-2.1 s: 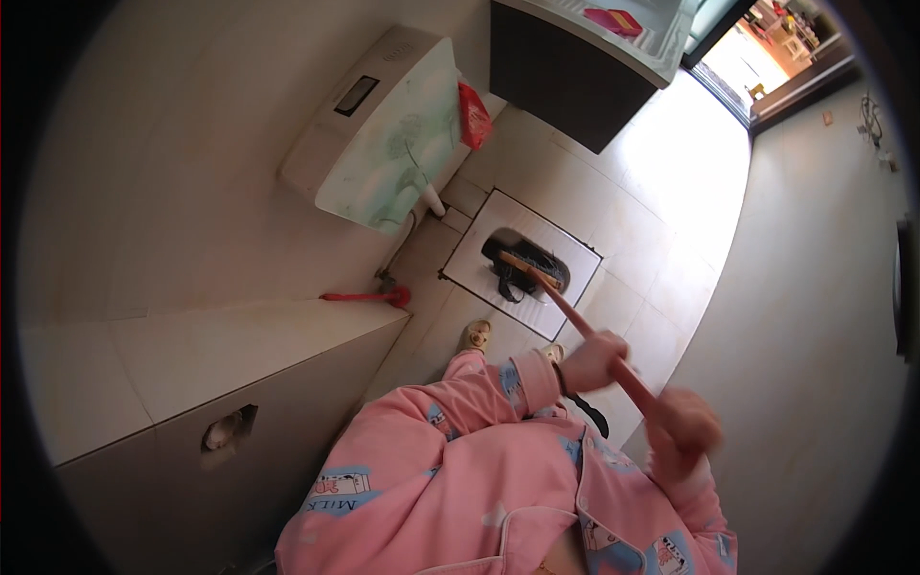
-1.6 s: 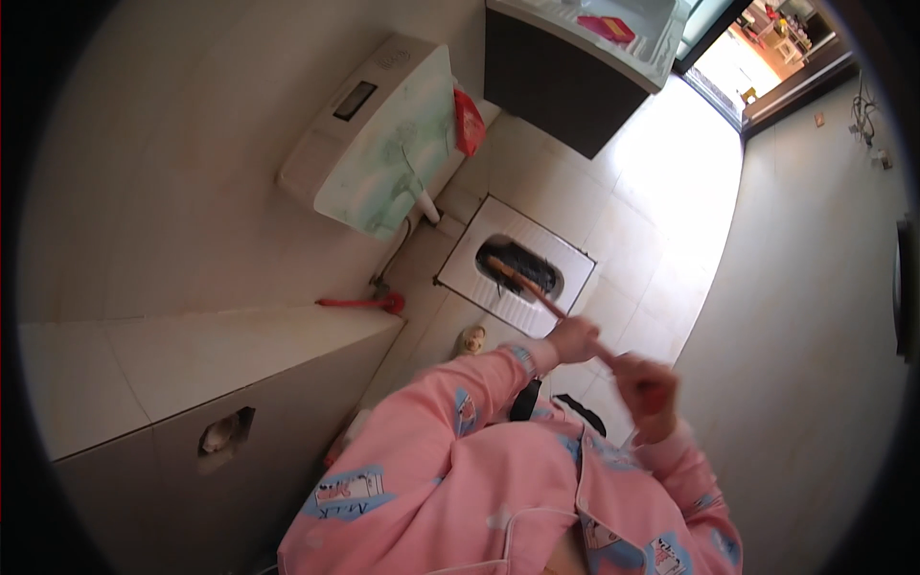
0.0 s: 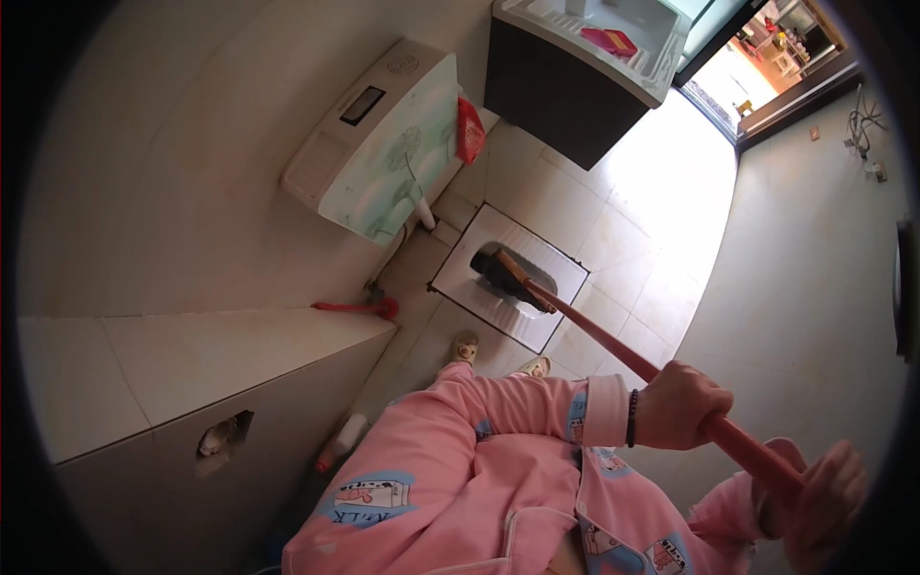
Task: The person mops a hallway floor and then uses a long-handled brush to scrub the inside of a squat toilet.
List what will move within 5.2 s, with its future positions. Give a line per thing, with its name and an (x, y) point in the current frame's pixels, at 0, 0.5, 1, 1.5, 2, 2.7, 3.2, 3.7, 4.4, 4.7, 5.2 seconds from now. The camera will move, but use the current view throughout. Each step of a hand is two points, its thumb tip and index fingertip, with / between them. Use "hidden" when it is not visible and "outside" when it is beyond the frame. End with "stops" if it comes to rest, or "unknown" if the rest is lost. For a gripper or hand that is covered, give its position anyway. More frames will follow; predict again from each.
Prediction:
red-handled mop with dark head: (604, 339) (545, 313) (558, 306) (553, 298) (550, 305) (535, 318) (544, 310) (539, 287) (574, 281) (598, 287) (583, 282)
red toilet brush: (356, 308) (356, 308) (356, 308) (356, 308) (356, 308) (356, 308) (356, 308) (362, 300) (438, 316) (465, 330) (437, 309)
left hand: (721, 417)/(705, 406) (602, 378)/(597, 375) (627, 358)/(623, 351) (613, 347)/(604, 343) (644, 352)/(628, 347) (597, 364)/(591, 362) (497, 335)/(502, 311) (337, 317)/(331, 312) (403, 373)/(392, 380) (409, 400)/(401, 405) (403, 396)/(396, 400)
right hand: (817, 478)/(805, 482) (590, 390)/(605, 400) (629, 373)/(634, 371) (606, 351)/(618, 357) (673, 373)/(664, 374) (593, 386)/(606, 389) (604, 355)/(615, 360) (648, 340)/(655, 347) (668, 321)/(673, 330) (655, 334)/(665, 347) (611, 366)/(629, 369)

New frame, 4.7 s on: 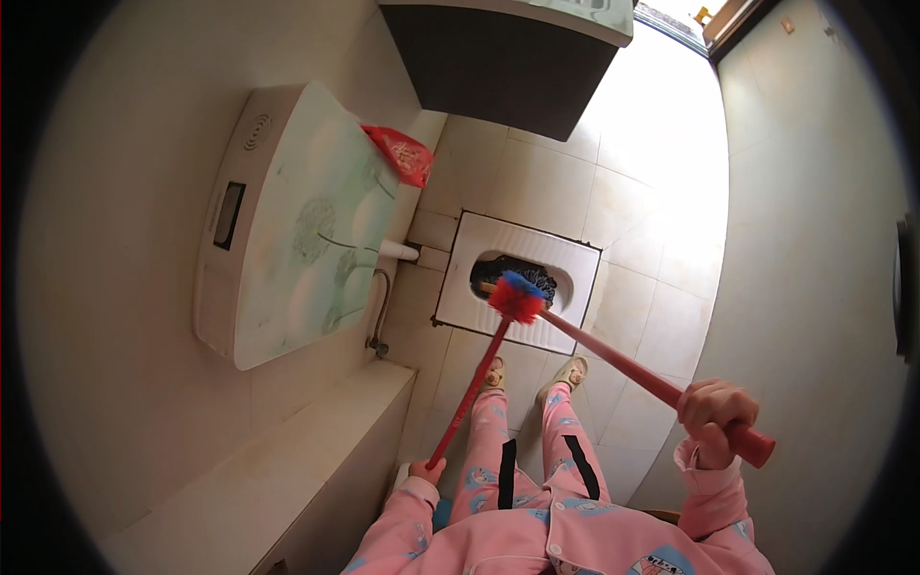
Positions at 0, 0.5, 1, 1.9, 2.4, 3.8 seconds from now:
red-handled mop with dark head: (618, 361) (595, 367) (589, 384) (505, 353) (502, 360) (548, 384)
red toilet brush: (480, 374) (441, 363) (456, 340) (374, 369) (366, 368) (315, 485)
left hand: (444, 461)/(437, 466) (435, 464)/(429, 468) (430, 433)/(425, 444) (345, 399)/(344, 398) (339, 393)/(337, 388) (602, 388)/(586, 392)
right hand: (705, 427)/(719, 427) (647, 481)/(671, 479) (625, 491)/(649, 490) (584, 478)/(617, 473) (569, 480)/(606, 479) (587, 518)/(604, 519)

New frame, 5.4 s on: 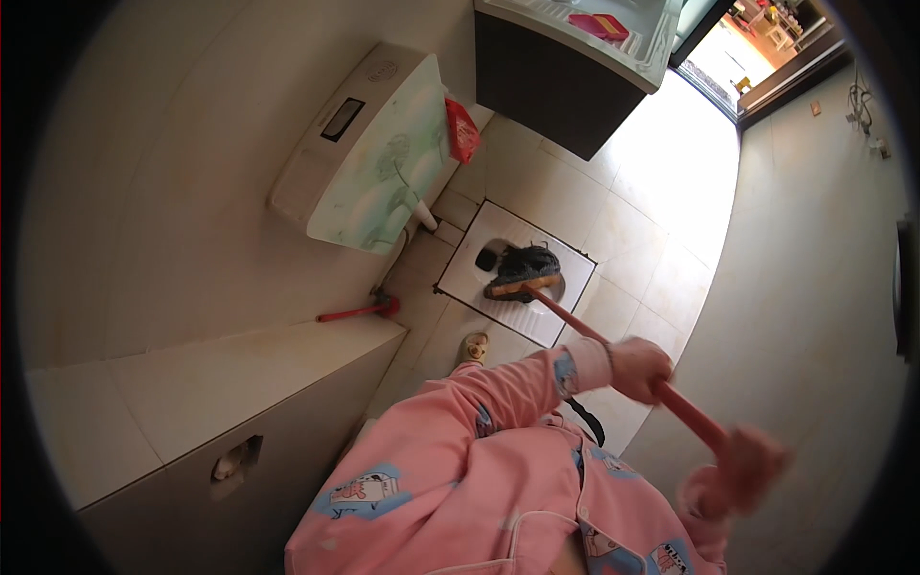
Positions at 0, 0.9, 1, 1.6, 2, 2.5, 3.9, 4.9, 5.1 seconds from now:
red-handled mop with dark head: (582, 328) (597, 313) (579, 301) (556, 323) (565, 292) (572, 279) (551, 316) (559, 334) (556, 333)
left hand: (648, 401)/(646, 392) (659, 362)/(649, 357) (637, 337)/(626, 333) (600, 364)/(587, 362) (633, 314)/(620, 322) (611, 310)/(601, 312) (580, 353)/(568, 348) (368, 157)/(345, 128) (374, 158)/(351, 132)
right hand: (721, 448)/(721, 451) (720, 424)/(712, 407) (707, 401)/(696, 387) (604, 430)/(632, 436) (689, 439)/(721, 443) (649, 386)/(665, 388) (585, 405)/(596, 409) (579, 382)/(589, 392) (569, 384)/(579, 393)

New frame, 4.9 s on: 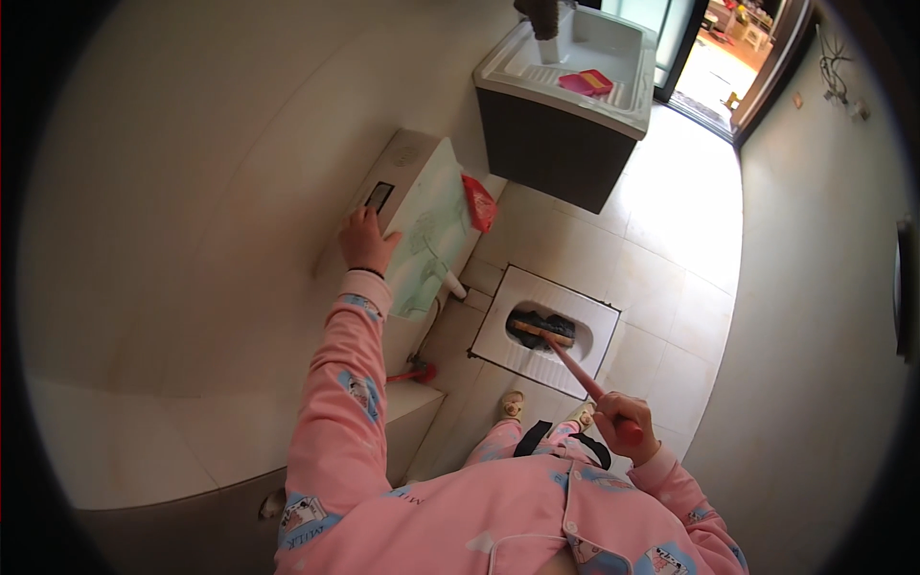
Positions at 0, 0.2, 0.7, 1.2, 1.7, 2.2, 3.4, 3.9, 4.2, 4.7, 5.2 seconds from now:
red-handled mop with dark head: (578, 372) (575, 372) (593, 379) (616, 383) (572, 369) (566, 384) (584, 420) (593, 428) (595, 429) (573, 410) (571, 430)
left hand: (396, 234)/(373, 209) (401, 235)/(379, 212) (435, 261)/(420, 233) (683, 427)/(664, 417) (601, 412)/(589, 410) (587, 431)/(579, 427) (588, 459)/(584, 452) (612, 451)/(607, 455) (623, 454)/(618, 461) (586, 443)/(585, 444) (583, 468)/(583, 469)
right hand: (601, 413)/(611, 420) (592, 416)/(602, 422) (614, 409)/(624, 419) (759, 557)/(772, 553) (580, 439)/(595, 444) (567, 470)/(580, 475) (599, 536)/(597, 517) outside outside/(660, 570) (582, 509)/(588, 490) (584, 537)/(587, 521)

